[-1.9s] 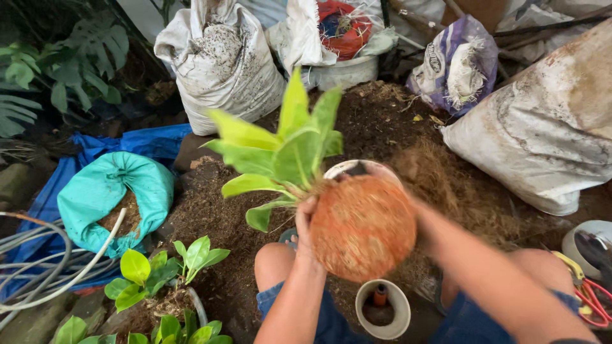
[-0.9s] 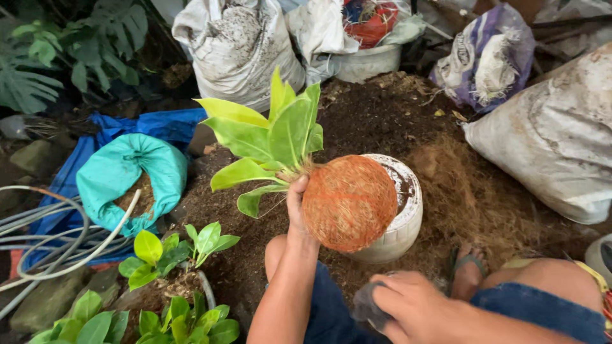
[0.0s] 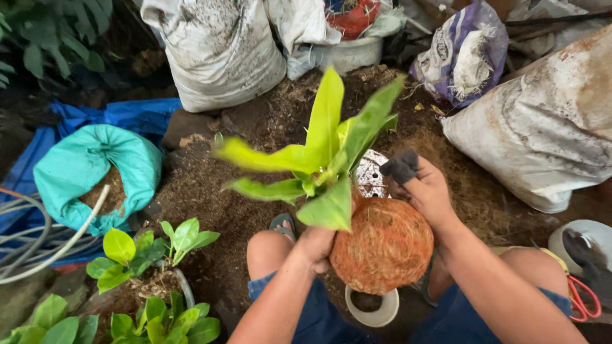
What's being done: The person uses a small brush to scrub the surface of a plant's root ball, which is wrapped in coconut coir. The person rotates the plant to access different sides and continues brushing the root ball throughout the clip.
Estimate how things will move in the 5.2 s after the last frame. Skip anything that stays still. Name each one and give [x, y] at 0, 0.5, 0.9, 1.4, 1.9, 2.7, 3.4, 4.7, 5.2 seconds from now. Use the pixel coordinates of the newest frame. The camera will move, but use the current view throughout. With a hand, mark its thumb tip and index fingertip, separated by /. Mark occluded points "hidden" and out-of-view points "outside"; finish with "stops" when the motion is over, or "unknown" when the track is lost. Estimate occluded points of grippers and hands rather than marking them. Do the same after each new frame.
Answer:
leafy plant with coir-wrapped root ball: [376, 238] [365, 209] [345, 192] [353, 198] [362, 223] [348, 212] [329, 210] [367, 233] [364, 231]
small dark gray scrubbing pad: [400, 166] [395, 201] [389, 237] [381, 187] [375, 151] [378, 210] [374, 274] [388, 169] [382, 170]
left hand: [342, 204]/[359, 209] [321, 184]/[331, 174] [311, 171]/[312, 164] [313, 177]/[327, 174] [332, 190]/[339, 188] [322, 183]/[330, 182] [297, 180]/[314, 181] [332, 205]/[340, 204] [325, 203]/[334, 189]
right hand: [399, 169]/[394, 171] [368, 215]/[363, 211] [390, 245]/[373, 234] [361, 234]/[353, 225] [375, 170]/[369, 166] [390, 223]/[374, 208] [387, 283]/[377, 268] [385, 175]/[381, 174] [378, 201]/[368, 199]

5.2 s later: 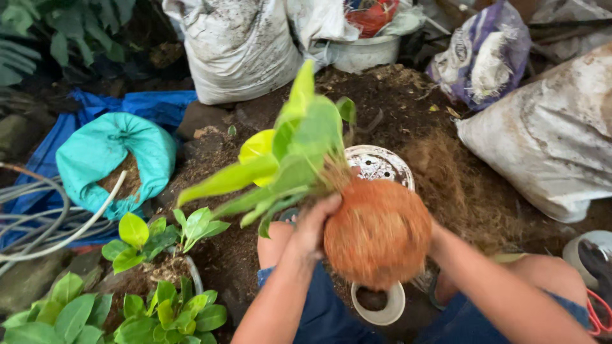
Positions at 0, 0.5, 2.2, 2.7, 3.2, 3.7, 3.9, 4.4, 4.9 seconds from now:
leafy plant with coir-wrapped root ball: [372, 226] [357, 214] [328, 206] [345, 215] [348, 221] [334, 203] [348, 216] [343, 202] [355, 205]
small dark gray scrubbing pad: [394, 166] [388, 167] [368, 256] [374, 220] [382, 179] [360, 287] [388, 219] [362, 284] [377, 239]
left hand: [334, 196]/[344, 183] [332, 183]/[341, 178] [293, 182]/[318, 175] [306, 186]/[334, 174] [316, 187]/[339, 181] [300, 180]/[321, 173] [317, 188]/[337, 182] [308, 180]/[327, 172] [317, 179]/[338, 173]
right hand: [388, 198]/[377, 195] [400, 188]/[388, 180] [360, 265]/[351, 252] [350, 189]/[344, 171] [385, 194]/[376, 185] [369, 293]/[359, 282] [399, 230]/[384, 220] [363, 288]/[356, 278] [353, 192]/[348, 189]

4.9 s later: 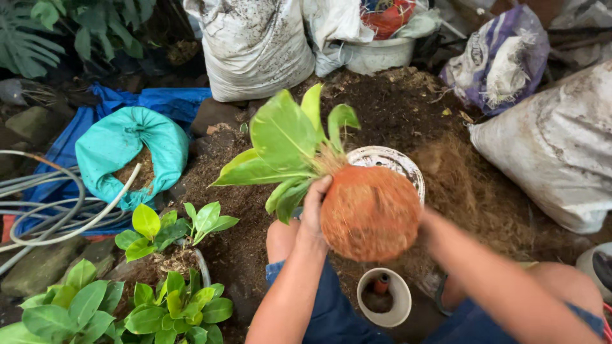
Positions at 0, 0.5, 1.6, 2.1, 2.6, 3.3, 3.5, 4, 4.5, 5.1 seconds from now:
leafy plant with coir-wrapped root ball: [364, 207] [367, 213] [369, 233] [353, 210] [343, 203] [350, 208] [350, 209] [340, 210] [360, 220] [314, 176]
small dark gray scrubbing pad: [386, 243] [406, 192] [382, 175] [407, 252] [371, 261] [391, 268] [398, 270] [386, 244] [392, 170] [443, 307]
left hand: [327, 180]/[348, 175] [336, 187]/[350, 181] [337, 212]/[351, 188] [330, 185]/[333, 179] [313, 175]/[328, 169] [321, 177]/[338, 172] [323, 179]/[339, 177] [311, 180]/[332, 175] [334, 183]/[354, 186] [283, 164]/[308, 150]
right hand: [363, 194]/[358, 191] [406, 207]/[393, 196] [385, 177]/[374, 186] [420, 260]/[400, 249] [371, 264]/[372, 259] [376, 238]/[367, 229] [407, 274]/[395, 263] [377, 246]/[366, 238] [383, 177]/[378, 176] [445, 323]/[438, 302]

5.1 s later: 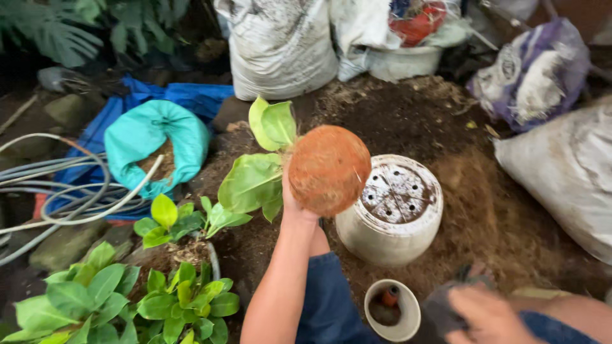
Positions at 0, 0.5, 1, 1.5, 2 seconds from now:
leafy plant with coir-wrapped root ball: [323, 168] [320, 164] [390, 222] [363, 194] [386, 233]
small dark gray scrubbing pad: [447, 306] [417, 324] [413, 124] [416, 279] [406, 174]
left hand: [293, 154]/[318, 141] [285, 153]/[309, 144] [356, 179]/[377, 181] [331, 169]/[347, 168] [356, 196]/[364, 190]
right hand: [448, 322]/[442, 301] [448, 324]/[433, 306] [410, 140]/[402, 129] [425, 285]/[408, 271] [411, 176]/[401, 171]

